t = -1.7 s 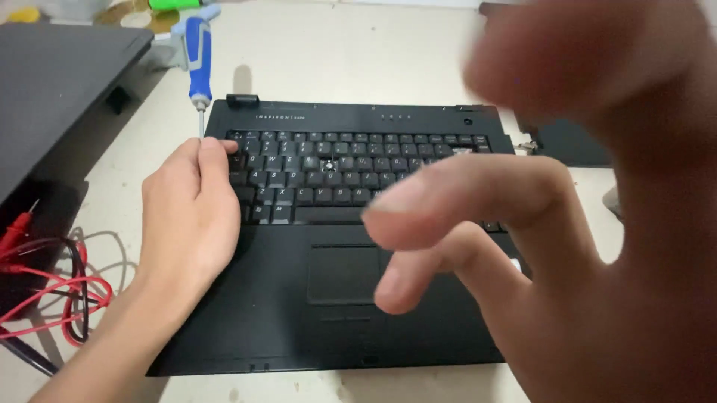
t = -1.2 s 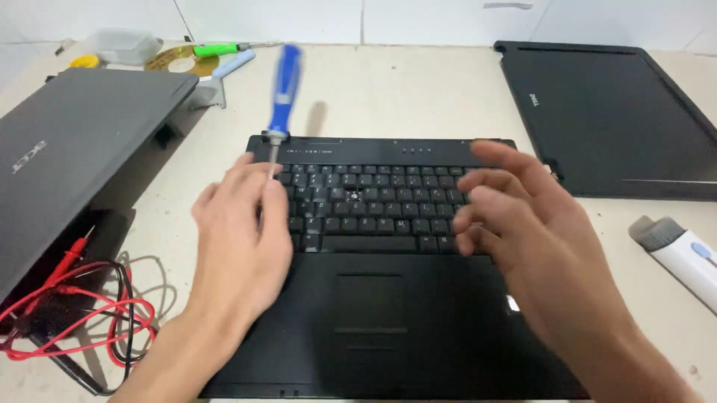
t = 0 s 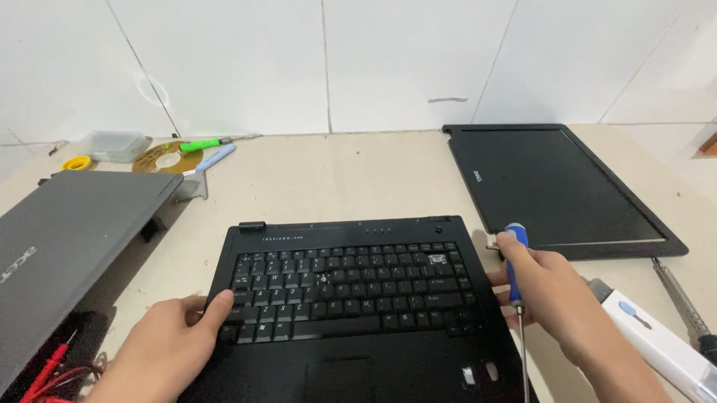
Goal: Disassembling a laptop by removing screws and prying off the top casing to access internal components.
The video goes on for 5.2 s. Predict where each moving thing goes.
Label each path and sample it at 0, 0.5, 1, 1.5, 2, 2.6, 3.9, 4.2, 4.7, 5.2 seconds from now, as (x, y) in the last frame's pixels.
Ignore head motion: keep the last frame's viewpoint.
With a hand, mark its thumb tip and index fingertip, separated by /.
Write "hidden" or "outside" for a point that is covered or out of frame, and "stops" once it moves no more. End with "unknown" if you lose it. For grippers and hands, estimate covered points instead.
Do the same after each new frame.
blue and grey screwdriver: (516, 289) (517, 267) (530, 275) (510, 249) (529, 232) (481, 161) (464, 167) (464, 166) (481, 161) (455, 151)
black laptop base with keyboard: (358, 325) (358, 320) (357, 316) (360, 310) (362, 304) (361, 275) stops
left hand: (231, 296)/(224, 326) (230, 297)/(205, 329) (225, 307)/(198, 355) (219, 299)/(199, 340) (252, 271)/(227, 282) (417, 226)/(419, 216) (415, 227)/(422, 218) (415, 228)/(421, 219) (414, 228)/(421, 218) (430, 214)/(437, 210)
right hand: (502, 233)/(485, 276) (500, 233)/(508, 267) (507, 243)/(505, 292) (491, 238)/(495, 289) (522, 184)/(520, 243) (494, 140)/(506, 122) (483, 121)/(464, 157) (480, 124)/(466, 155) (501, 120)/(495, 135) (443, 143)/(437, 156)

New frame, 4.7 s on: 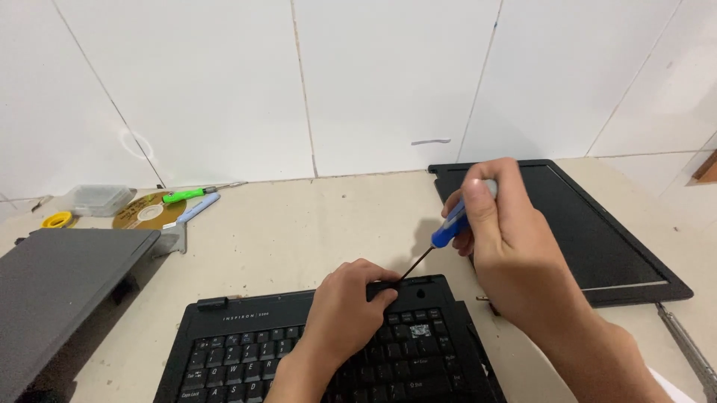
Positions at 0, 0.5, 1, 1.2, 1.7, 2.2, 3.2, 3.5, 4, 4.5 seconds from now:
blue and grey screwdriver: (448, 231) (416, 224) (431, 230) (429, 227) (424, 225) (427, 226) (418, 226) (417, 242) (419, 240) (428, 238)
left hand: (391, 293)/(399, 280) (405, 280)/(412, 275) (407, 274)/(415, 262) (408, 272)/(414, 266) (413, 274)/(409, 279) (403, 272)/(412, 266) (407, 267)/(406, 277) (411, 274)/(411, 277) (397, 272)/(410, 272) (405, 275)/(408, 271)
right hand: (465, 186)/(462, 200) (401, 217)/(398, 229) (443, 183)/(430, 194) (440, 183)/(417, 199) (428, 195)/(410, 199) (431, 193)/(414, 208) (419, 207)/(401, 205) (408, 214)/(406, 214) (420, 206)/(410, 208) (424, 207)/(417, 196)

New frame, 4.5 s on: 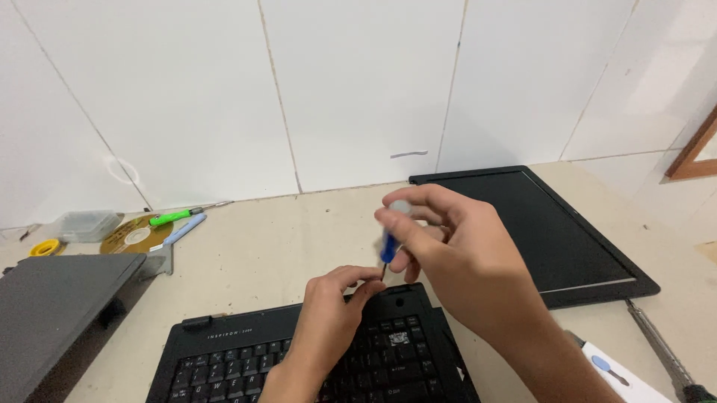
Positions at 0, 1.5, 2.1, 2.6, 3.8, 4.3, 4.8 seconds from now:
left hand: (381, 282)/(384, 279) (377, 285)/(387, 280) (360, 281)/(379, 276) (344, 276)/(367, 271) (355, 281)/(376, 282) (382, 292)/(383, 290) (370, 289)/(381, 289)
right hand: (383, 218)/(379, 207) (391, 210)/(384, 245) (395, 211)/(380, 241) (380, 220)/(387, 233) (381, 217)/(387, 236) (373, 235)/(385, 244) (377, 227)/(381, 229)

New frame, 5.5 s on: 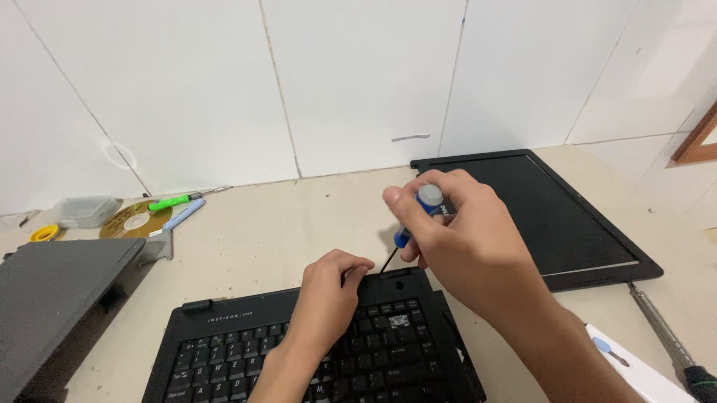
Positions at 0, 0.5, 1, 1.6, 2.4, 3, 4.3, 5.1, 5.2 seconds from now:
blue and grey screwdriver: (406, 233) (414, 224) (413, 225) (413, 226) (415, 221) (440, 197) (414, 278) (516, 291) (517, 290)
left hand: (362, 266)/(376, 270) (362, 267)/(377, 270) (362, 271)/(378, 270) (363, 272)/(378, 271) (363, 272)/(380, 269) (372, 270)/(378, 269) (399, 276)/(408, 259) (312, 252)/(336, 246) (311, 254)/(335, 248)
right hand: (389, 196)/(398, 212) (420, 189)/(416, 213) (417, 188)/(414, 210) (416, 187)/(412, 210) (421, 179)/(417, 205) (456, 144)/(449, 170) (407, 286)/(407, 288) (523, 324)/(521, 320) (517, 326)/(524, 315)

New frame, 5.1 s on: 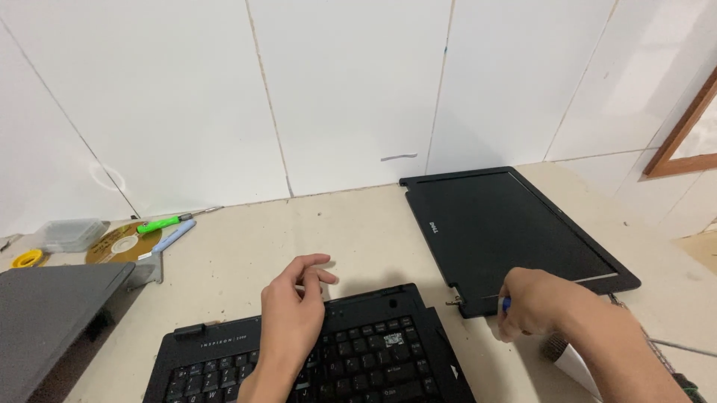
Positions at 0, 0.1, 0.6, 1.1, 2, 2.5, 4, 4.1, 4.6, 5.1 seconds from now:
blue and grey screwdriver: (506, 303) (507, 303) (509, 238) (391, 245) (341, 273) (337, 273) (276, 234) (269, 239) (285, 236) (286, 237)
left hand: (310, 270)/(332, 264) (309, 273)/(332, 266) (307, 280)/(330, 275) (277, 297)/(313, 284) (275, 287)/(313, 281) (318, 296)/(330, 290) (312, 293)/(309, 293) (311, 290)/(312, 287) stops
right hand: (515, 336)/(512, 331) (509, 337)/(515, 327) (487, 171)/(494, 221) (398, 208)/(395, 233) (351, 245)/(345, 260) (340, 253)/(337, 251) (253, 186)/(258, 197) (248, 189)/(247, 201) (265, 191)/(268, 199) (274, 188)/(272, 207)

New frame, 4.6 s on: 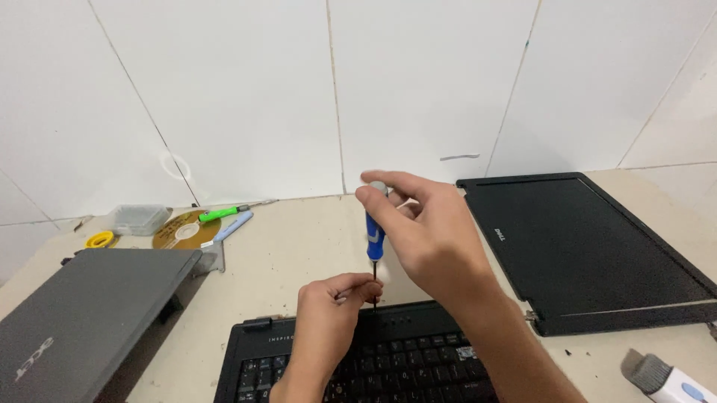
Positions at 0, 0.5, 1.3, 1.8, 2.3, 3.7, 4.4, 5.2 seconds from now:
blue and grey screwdriver: (375, 241) (380, 243) (383, 258) (379, 255) (374, 251) (367, 254) (372, 259) (363, 267)
left hand: (375, 286)/(381, 287) (380, 289)/(382, 291) (382, 295)/(385, 292) (386, 298)/(380, 300) (377, 292)/(382, 292) (374, 297)/(384, 291) (382, 300)/(375, 299) (365, 316)/(375, 310)
right hand: (361, 192)/(357, 201) (372, 190)/(363, 210) (372, 198)/(366, 234) (368, 205)/(362, 222) (374, 201)/(356, 215) (358, 212)/(348, 220) (375, 212)/(346, 243) (341, 226)/(336, 230)

